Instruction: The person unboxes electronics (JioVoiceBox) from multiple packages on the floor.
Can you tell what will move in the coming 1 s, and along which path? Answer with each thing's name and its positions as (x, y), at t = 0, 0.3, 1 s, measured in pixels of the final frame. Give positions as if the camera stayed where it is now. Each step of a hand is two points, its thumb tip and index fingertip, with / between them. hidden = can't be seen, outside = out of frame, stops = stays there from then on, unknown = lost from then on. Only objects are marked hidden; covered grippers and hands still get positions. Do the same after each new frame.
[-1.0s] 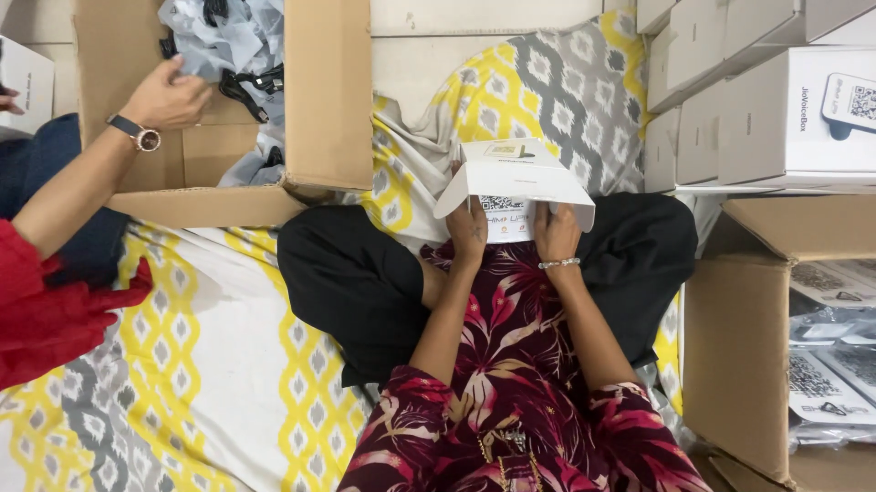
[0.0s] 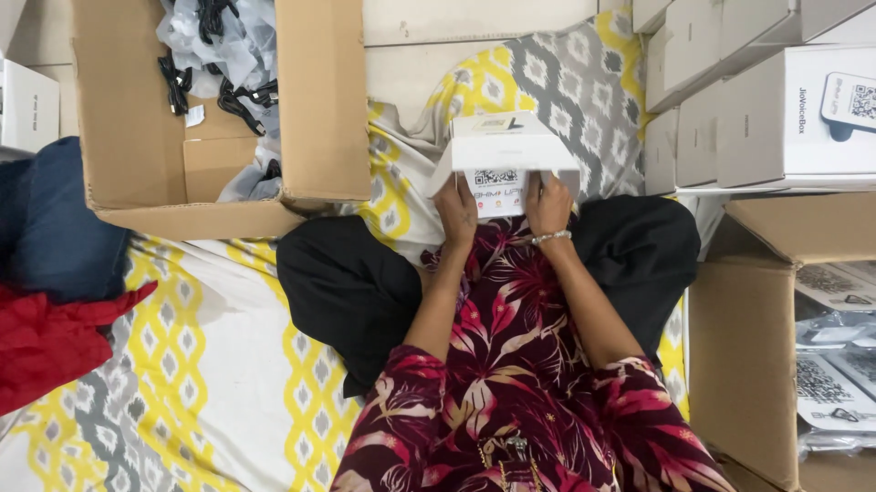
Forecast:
white JioVoiceBox box with flap lid: (502, 165) (498, 146) (490, 148)
left hand: (461, 176)/(460, 164) (458, 155)/(452, 148) (518, 237)/(511, 193)
right hand: (536, 174)/(537, 175) (525, 161)/(528, 174) (505, 129)/(495, 127)

